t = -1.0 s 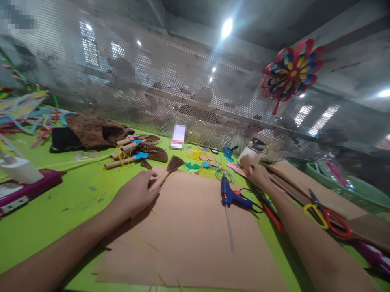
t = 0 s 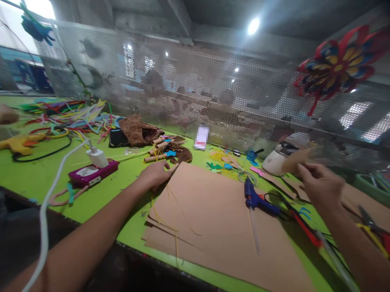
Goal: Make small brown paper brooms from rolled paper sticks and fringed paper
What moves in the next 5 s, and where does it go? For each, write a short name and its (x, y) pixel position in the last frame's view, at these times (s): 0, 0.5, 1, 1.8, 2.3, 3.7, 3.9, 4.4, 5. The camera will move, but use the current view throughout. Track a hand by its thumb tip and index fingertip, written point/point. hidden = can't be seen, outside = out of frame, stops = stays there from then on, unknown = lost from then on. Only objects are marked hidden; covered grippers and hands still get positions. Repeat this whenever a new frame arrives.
small brown paper rectangle: (296, 161) (232, 178) (227, 192) (228, 207) (227, 208) (228, 216) (228, 218) (229, 216) (229, 221)
left hand: (175, 171)/(170, 172) (217, 166)/(228, 153) (220, 186)/(219, 190) (222, 192)/(216, 194) (228, 196)/(226, 194) (234, 200)/(221, 213) (234, 203)/(223, 212) (232, 206)/(225, 213) (233, 205)/(219, 213)
right hand: (299, 167)/(299, 164) (243, 195)/(239, 198) (245, 191)/(246, 198) (238, 196)/(239, 199) (238, 198)/(241, 199) (237, 206)/(238, 205) (238, 206)/(238, 206) (240, 203)/(241, 205) (240, 205)/(239, 202)

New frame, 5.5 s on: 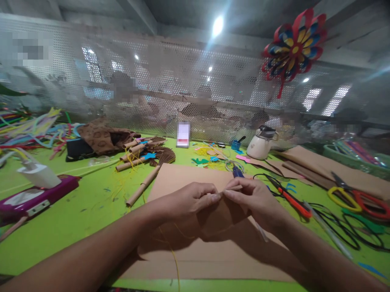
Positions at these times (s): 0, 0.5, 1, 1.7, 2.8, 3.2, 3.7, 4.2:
right hand: (224, 194)/(227, 198) (221, 194)/(222, 195) (221, 195)/(224, 198) (220, 191)/(225, 197) (220, 192)/(228, 198) (221, 193)/(227, 198) (219, 195)/(226, 203) (230, 178)/(224, 187)

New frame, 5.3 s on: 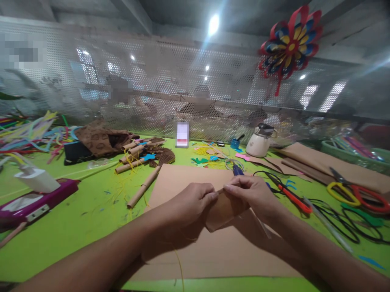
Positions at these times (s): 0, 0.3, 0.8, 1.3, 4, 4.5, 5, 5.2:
small brown paper rectangle: (224, 209) (224, 212) (227, 214) (226, 204) (218, 208) (216, 203) (219, 207) (216, 202)
left hand: (217, 196)/(212, 209) (219, 200)/(212, 207) (220, 200)/(213, 212) (215, 196)/(213, 204) (214, 217)/(213, 224) (213, 212)/(207, 219) (210, 216)/(211, 224) (209, 215)/(204, 223)
right hand: (225, 188)/(231, 195) (226, 188)/(231, 193) (224, 198)/(228, 203) (233, 182)/(234, 189) unknown

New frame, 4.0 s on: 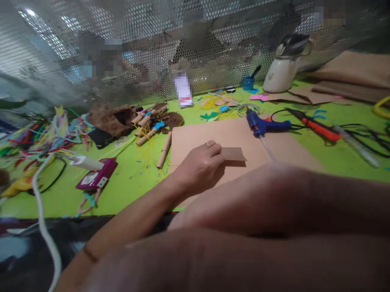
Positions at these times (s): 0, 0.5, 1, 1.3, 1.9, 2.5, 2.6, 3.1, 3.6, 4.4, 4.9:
left hand: (225, 162)/(226, 167) (224, 158)/(220, 164) (222, 162)/(224, 167) (221, 161)/(218, 168) (217, 165)/(219, 168) (208, 163)/(213, 166) (209, 163)/(212, 166) (209, 163)/(208, 170) (210, 165)/(207, 172) (210, 164)/(207, 168) (220, 166)/(226, 167)

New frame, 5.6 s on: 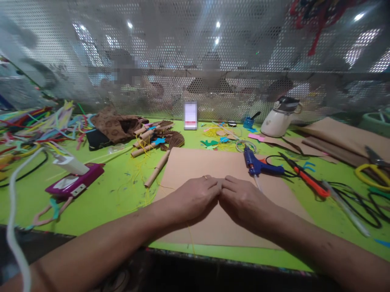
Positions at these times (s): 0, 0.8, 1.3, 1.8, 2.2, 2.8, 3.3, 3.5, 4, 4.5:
small brown paper rectangle: (221, 183) (219, 186) (220, 211) (219, 210) (218, 207) (220, 209) (218, 209) (217, 203) (219, 206) (220, 205)
left hand: (218, 196)/(216, 198) (206, 194)/(206, 200) (213, 192)/(208, 196) (214, 196)/(212, 199) (213, 194)/(212, 200) (201, 197)/(202, 202) (212, 191)/(207, 200) (213, 185)/(204, 200) (220, 196)/(217, 203) (215, 196)/(213, 203)
right hand: (222, 197)/(221, 204) (235, 195)/(232, 200) (238, 201)/(243, 206) (228, 197)/(230, 202) (225, 197)/(226, 204) (240, 199)/(241, 207) (233, 204)/(233, 209) (235, 201)/(236, 207) (226, 201)/(225, 206) (227, 199)/(231, 207)

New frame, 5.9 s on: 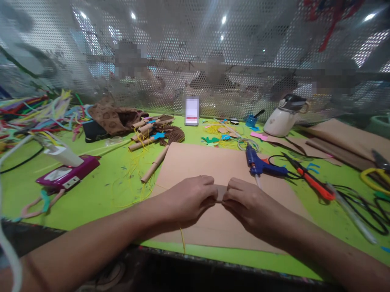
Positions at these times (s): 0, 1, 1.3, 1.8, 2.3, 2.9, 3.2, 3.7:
small brown paper rectangle: (221, 193) (223, 194) (221, 194) (221, 194) (220, 196) (218, 210) (218, 211) (217, 206)
left hand: (215, 199)/(212, 205) (209, 195)/(208, 199) (207, 196)/(205, 201) (209, 199)/(206, 205) (212, 194)/(207, 199) (213, 200)/(211, 204) (217, 198)/(214, 204) (198, 202)/(203, 206)
right hand: (226, 202)/(227, 209) (241, 197)/(244, 208) (238, 200)/(242, 209) (234, 212)/(234, 216) (234, 199)/(235, 208) (227, 203)/(228, 212) (223, 205)/(223, 210) (241, 207)/(242, 216)

